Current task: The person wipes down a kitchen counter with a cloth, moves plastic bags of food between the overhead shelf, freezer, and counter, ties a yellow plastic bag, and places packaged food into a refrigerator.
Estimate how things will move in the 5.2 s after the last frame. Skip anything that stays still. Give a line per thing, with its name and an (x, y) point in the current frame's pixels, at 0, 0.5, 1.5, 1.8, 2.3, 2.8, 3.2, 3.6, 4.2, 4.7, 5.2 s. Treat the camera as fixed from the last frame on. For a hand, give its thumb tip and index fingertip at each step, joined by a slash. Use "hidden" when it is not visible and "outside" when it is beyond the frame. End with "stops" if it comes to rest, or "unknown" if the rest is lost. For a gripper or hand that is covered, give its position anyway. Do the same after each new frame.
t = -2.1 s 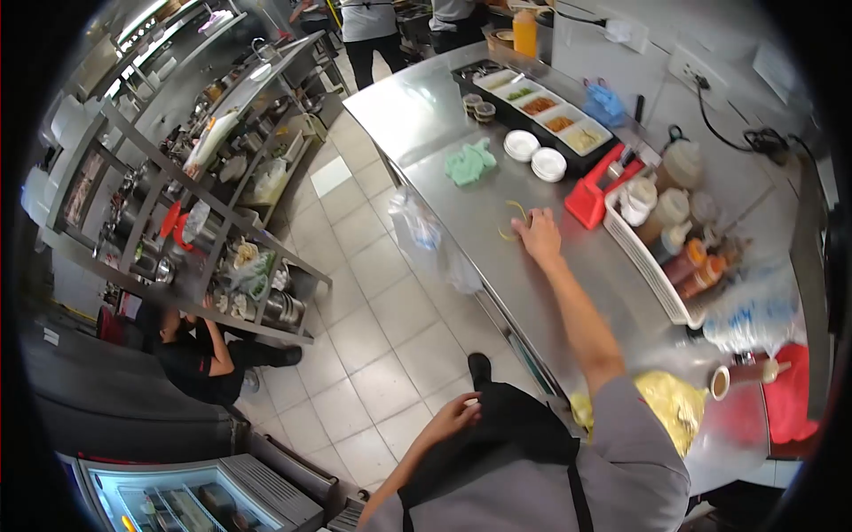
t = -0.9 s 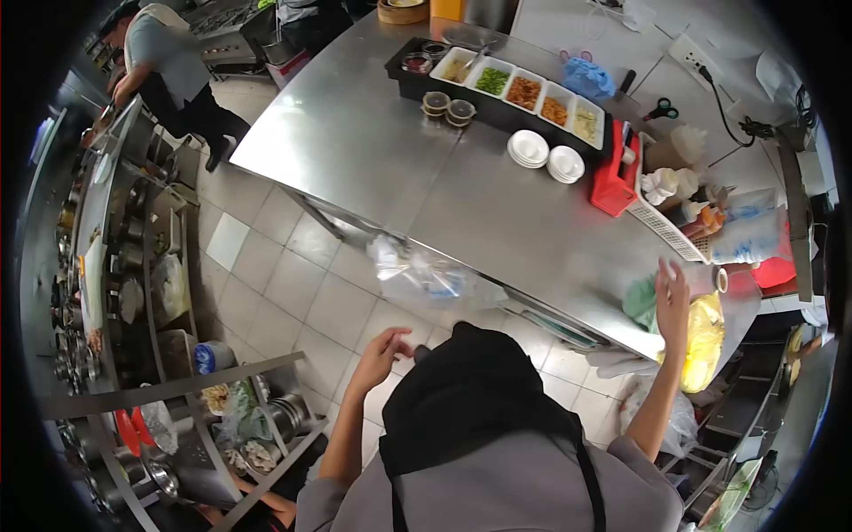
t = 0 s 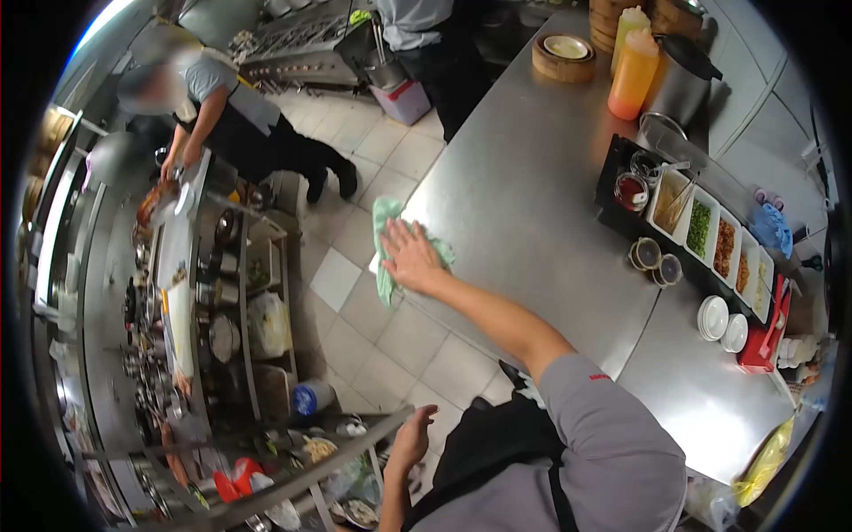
green cleaning cloth: (397, 247) (550, 252) (326, 162) (303, 134) (271, 118) (254, 85) (256, 89) (264, 109) (277, 163) (299, 237) (427, 198)
thin yellow-green scraps: hidden hidden (342, 165) (308, 105) (274, 45) (257, 11) (228, 33) hidden hidden hidden hidden
left hand: (424, 422)/(433, 410) (351, 390)/(363, 384) (328, 154)/(345, 148) (303, 131)/(316, 127) (268, 107)/(285, 108) (254, 83)/(261, 87) (247, 89)/(256, 92) (243, 120)/(247, 127) (283, 162)/(278, 176) (315, 225)/(320, 226) (406, 221)/(431, 202)
right hand: (387, 260)/(388, 232) (528, 254)/(561, 236) (344, 157)/(345, 153) (299, 134)/(297, 122) (268, 108)/(268, 107) (256, 12)/(256, 12) (227, 36)/(227, 34) (299, 121)/(304, 121) (268, 173)/(280, 173) (281, 243)/(282, 246) (316, 267)/(331, 276)

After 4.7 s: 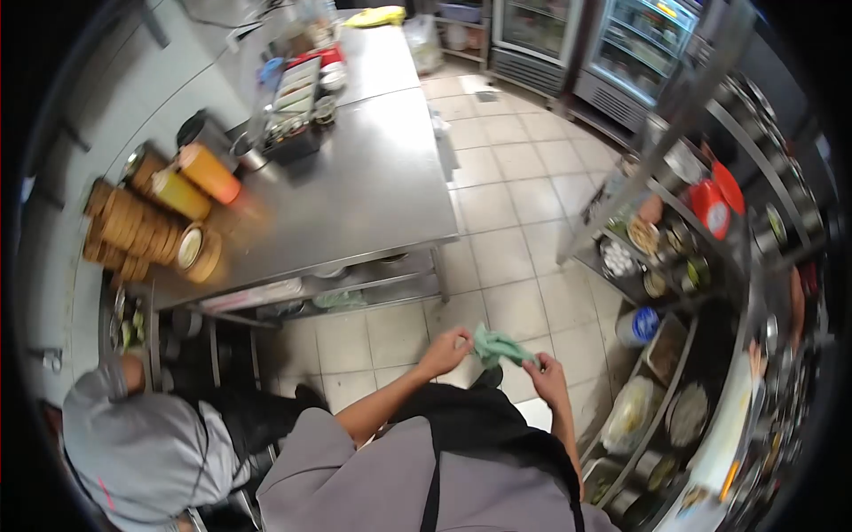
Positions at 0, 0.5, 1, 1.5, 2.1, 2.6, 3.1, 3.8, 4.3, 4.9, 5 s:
green cleaning cloth: (499, 348) (360, 222) (288, 187) (372, 209) (386, 86) (384, 42) (353, 39) (376, 24) (360, 18) (346, 14) (337, 20)
yellow plastic bag of food: (374, 17) (374, 17) (374, 17) (374, 17) (374, 17) (374, 17) (374, 17) (380, 16) outside (373, 20) (372, 30)
left hand: (471, 343)/(468, 340) (387, 219)/(360, 210) (303, 165)/(279, 173) (414, 202)/(376, 201) (416, 86)/(392, 71) (397, 33)/(389, 34) (391, 41)/(389, 44) (388, 12)/(382, 12) outside (379, 13)/(379, 12) (382, 24)/(382, 24)
right hand: (525, 362)/(529, 366) (464, 188)/(455, 172) (462, 175)/(459, 177) (485, 136)/(481, 140) (455, 76)/(449, 79) (409, 30)/(406, 26) (349, 41)/(342, 41) (388, 26)/(380, 24) (382, 25)/(376, 25) (339, 14)/(338, 14) (329, 20)/(326, 20)

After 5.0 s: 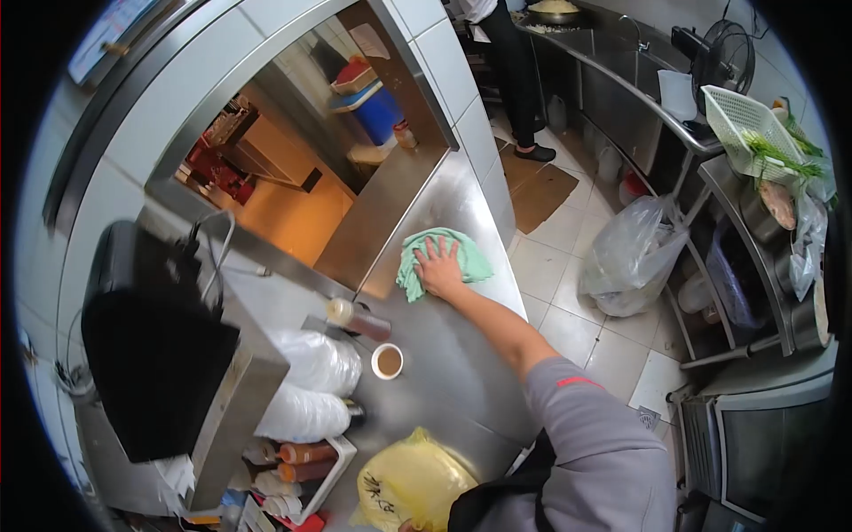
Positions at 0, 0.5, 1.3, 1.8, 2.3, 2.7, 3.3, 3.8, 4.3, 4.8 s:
green cleaning cloth: (441, 262) (364, 246) (460, 173) (504, 276) (537, 386) (504, 428) (464, 441) (422, 463) stops
yellow plastic bag of food: (415, 485) (406, 459) (416, 450) (416, 470) (420, 499) outside outside outside outside outside
left hand: (423, 516)/(424, 513) (413, 449)/(415, 449) (413, 444)/(415, 445) (424, 482)/(427, 482) outside outside outside outside outside outside
right hand: (413, 268)/(417, 249) (341, 269)/(337, 255) (456, 172)/(469, 160) (503, 280)/(518, 270) (538, 411)/(551, 400) (485, 467)/(488, 437) (431, 477)/(424, 453) (399, 494)/(384, 479) (372, 530)/(365, 517) outside

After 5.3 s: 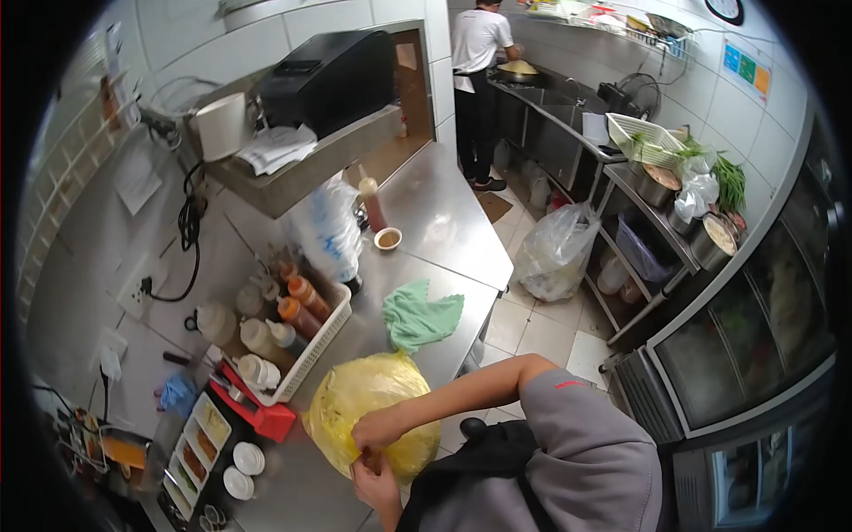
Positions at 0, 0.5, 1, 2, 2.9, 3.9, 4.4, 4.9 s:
left hand: (380, 456)/(368, 457) (375, 457)/(367, 454) (374, 462)/(366, 461) (369, 452)/(362, 439) (563, 236)/(559, 238) (559, 61)/(561, 62) (579, 26)/(579, 24) (605, 21)/(604, 20)
right hand: (371, 450)/(372, 448) (371, 446)/(369, 442) (370, 453)/(367, 445) (385, 446)/(377, 441) (584, 254)/(578, 248) (572, 128)/(569, 125) (593, 50)/(593, 47) (605, 21)/(612, 22)

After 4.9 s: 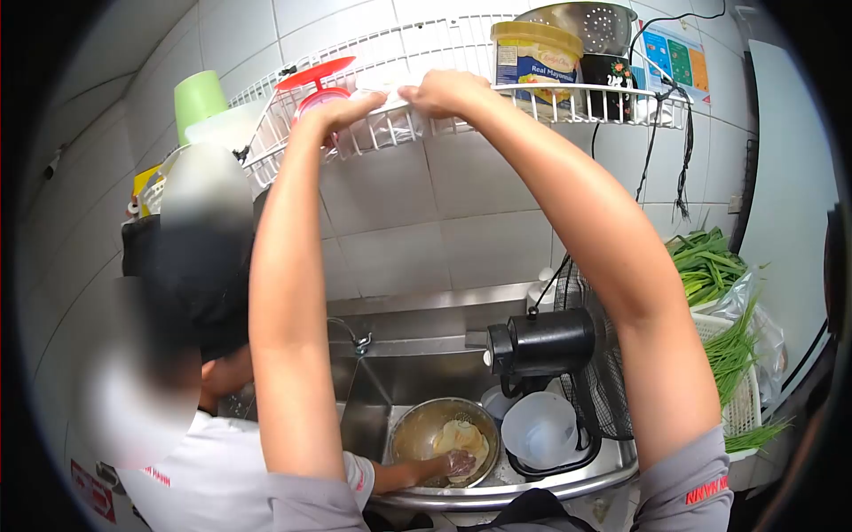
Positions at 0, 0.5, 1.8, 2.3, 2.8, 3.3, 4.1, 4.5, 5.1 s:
left hand: (387, 99)/(356, 106) (378, 83)/(359, 97) unknown
right hand: (405, 99)/(423, 90) (392, 98)/(398, 99) unknown

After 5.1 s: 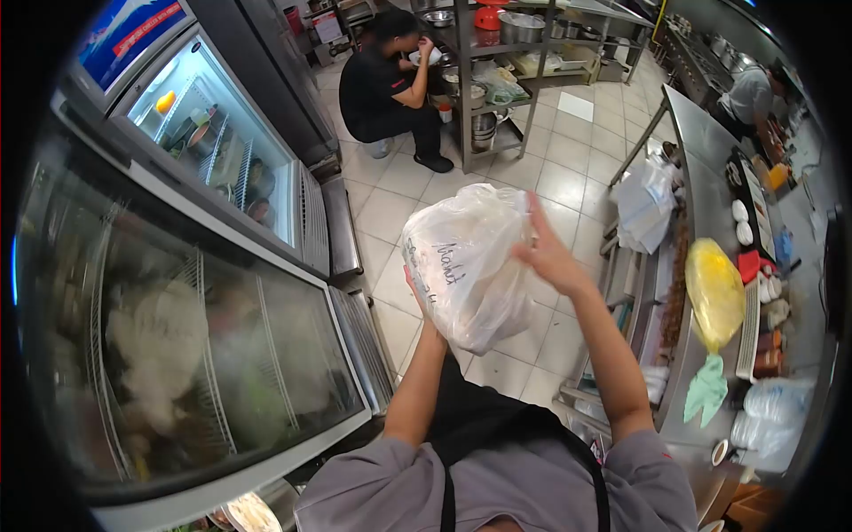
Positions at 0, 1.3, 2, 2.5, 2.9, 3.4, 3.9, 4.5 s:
white plastic bag of food: (471, 266) (340, 82) (306, 62) (310, 51) (314, 38) (304, 14) (307, 19) (308, 12)
right hand: (504, 242)/(524, 196) (370, 80)/(365, 72) (316, 52)/(314, 52) (317, 49)/(312, 52) (308, 23)/(309, 27) (294, 3)/(297, 8) (302, 5)/(303, 8) outside/(308, 1)

